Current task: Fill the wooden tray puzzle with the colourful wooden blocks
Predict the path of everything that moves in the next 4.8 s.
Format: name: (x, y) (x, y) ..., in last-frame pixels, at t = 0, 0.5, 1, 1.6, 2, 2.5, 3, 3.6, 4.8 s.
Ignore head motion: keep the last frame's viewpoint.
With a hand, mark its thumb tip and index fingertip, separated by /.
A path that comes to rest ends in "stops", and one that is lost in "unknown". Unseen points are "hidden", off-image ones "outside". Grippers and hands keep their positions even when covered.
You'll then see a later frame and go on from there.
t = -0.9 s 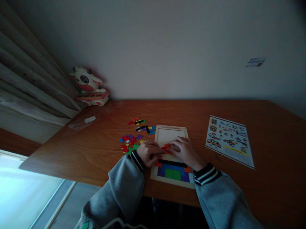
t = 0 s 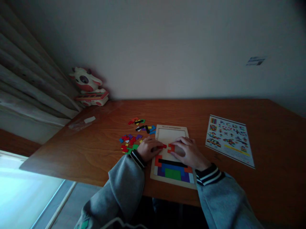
red wooden block: (164, 146) (161, 153) (162, 155) stops
blue L-shaped block: (153, 131) (153, 131) (153, 131) (153, 131) (153, 131) (153, 131) (153, 133) (149, 135) (147, 137)
left hand: (162, 150)/(164, 147) (160, 151)/(165, 150) (156, 154)/(166, 151) (153, 156)/(166, 153) (153, 153)/(164, 150) (147, 136)/(149, 132) (151, 135)/(153, 133) (149, 136)/(153, 131) (149, 140)/(151, 133)

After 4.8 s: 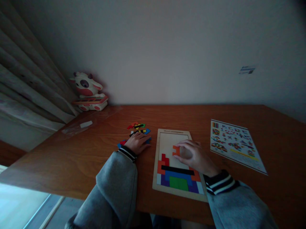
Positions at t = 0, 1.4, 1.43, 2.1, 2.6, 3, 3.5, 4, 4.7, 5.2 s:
orange U-shaped block: (176, 151) (177, 150) (177, 150) (178, 148) (180, 145) (180, 145) (180, 145) (179, 146) (180, 147) (185, 142)
blue L-shaped block: (148, 141) (165, 154) (165, 155) (161, 155) stops
red wooden block: hidden hidden hidden hidden hidden hidden hidden (119, 147) (120, 142) (167, 143)
left hand: (150, 144)/(152, 138) (163, 162)/(169, 160) (163, 163)/(169, 162) (160, 153)/(161, 154) (131, 145)/(134, 139) (126, 144)/(127, 140) (123, 147)/(124, 145) (123, 147)/(123, 145) (127, 142)/(127, 139) (171, 144)/(173, 142)
right hand: (176, 156)/(176, 147) (176, 154)/(175, 146) (176, 154)/(175, 147) (177, 152)/(177, 145) (179, 149)/(180, 142) (179, 150)/(179, 142) (179, 150)/(180, 143) (179, 151)/(180, 143) (179, 151)/(179, 143) (184, 145)/(184, 139)

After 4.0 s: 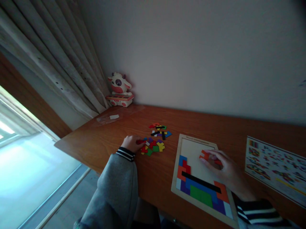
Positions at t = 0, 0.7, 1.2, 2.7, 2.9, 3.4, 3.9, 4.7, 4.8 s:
orange U-shaped block: (204, 155) (204, 156) (213, 153) hidden (228, 153) stops
orange U-shaped block: (217, 162) (216, 163) (222, 160) hidden hidden (231, 159) (231, 159) (231, 159) hidden
red wooden block: (141, 142) (143, 137) (190, 149) (197, 150) (196, 151) (198, 155) (206, 159) (205, 163) (208, 163)
blue L-shaped block: hidden hidden (198, 151) (216, 154) (216, 153) (213, 156) (220, 157) (215, 158) (217, 158)
left hand: (144, 142)/(144, 141) (150, 139)/(149, 136) (195, 151)/(197, 150) (207, 155)/(199, 149) (206, 157)/(197, 151) (206, 159)/(199, 156) (208, 159)/(205, 154) (206, 163)/(208, 159) (206, 163)/(207, 157)
right hand: (203, 160)/(205, 153) (204, 160)/(204, 152) (211, 156)/(211, 149) (218, 156)/(216, 148) (216, 156)/(212, 155) (210, 161)/(209, 158) (214, 163)/(211, 162) (212, 164)/(212, 168) (215, 164)/(216, 169)

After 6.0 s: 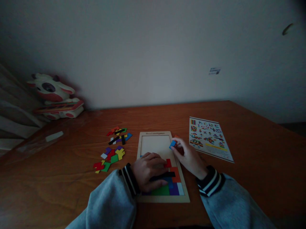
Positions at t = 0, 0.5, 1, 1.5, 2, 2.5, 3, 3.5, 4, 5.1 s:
blue L-shaped block: (173, 145) (171, 142) (174, 148) (172, 158) (173, 160) (167, 157) stops
left hand: (166, 185)/(171, 171) (167, 190)/(172, 172) (168, 190)/(172, 171) (167, 190)/(172, 171) (167, 190)/(172, 171) (167, 188)/(172, 171) (167, 184)/(171, 172) (146, 155)/(152, 151) (142, 150)/(147, 147) (141, 148)/(146, 146)
right hand: (173, 148)/(172, 140) (174, 146)/(173, 140) (176, 143)/(174, 141) (171, 154)/(167, 153) (170, 156)/(167, 152) (172, 153)/(172, 154) (171, 173)/(172, 156) (178, 144)/(176, 140) (175, 139)/(174, 139) (174, 139)/(175, 135)

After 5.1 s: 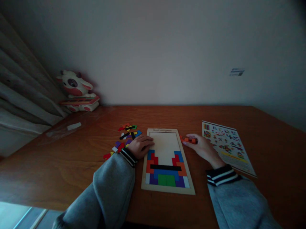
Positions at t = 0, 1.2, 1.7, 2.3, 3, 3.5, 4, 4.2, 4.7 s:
orange U-shaped block: (185, 139) (184, 138) (186, 136) (162, 151) (151, 141) (151, 141) (152, 144) (152, 144) (152, 146)
orange U-shaped block: (193, 141) (191, 139) (192, 139) (176, 149) (185, 139) (179, 139) (177, 141) (177, 141) (175, 144)
left hand: (150, 146)/(155, 144) (150, 146)/(154, 145) (150, 146)/(154, 144) (159, 153)/(161, 147) (149, 138)/(150, 137) (152, 142)/(154, 141) (153, 143)/(154, 141) (153, 144)/(155, 143) (152, 145)/(156, 144)
right hand: (184, 141)/(186, 137) (187, 140)/(187, 137) (187, 138)/(189, 138) (167, 151)/(166, 150) (178, 139)/(180, 135) (178, 138)/(179, 134) (180, 138)/(177, 134) (179, 139)/(177, 137) (176, 145)/(174, 139)

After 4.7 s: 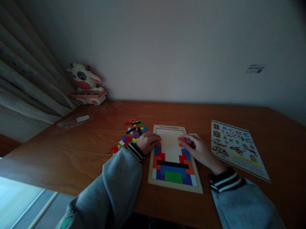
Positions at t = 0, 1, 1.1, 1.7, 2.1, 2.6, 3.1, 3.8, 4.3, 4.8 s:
black wooden bar: (131, 130) (131, 130) (131, 130) hidden hidden hidden (168, 143) (164, 143) stops
left hand: (159, 141)/(162, 141) (161, 144)/(162, 141) (161, 144)/(162, 142) (144, 132)/(138, 127) (139, 133)/(138, 132) (140, 132)/(142, 132) (163, 144)/(165, 142) (157, 143)/(163, 141) (160, 146)/(161, 144) (160, 144)/(160, 145)
right hand: (183, 143)/(181, 137) (181, 146)/(181, 139) (181, 147)/(181, 139) (183, 143)/(182, 139) (183, 143)/(182, 139) (183, 143)/(182, 138) (175, 147)/(169, 141) (170, 146)/(165, 146) (171, 147)/(165, 145) (170, 148)/(165, 144)

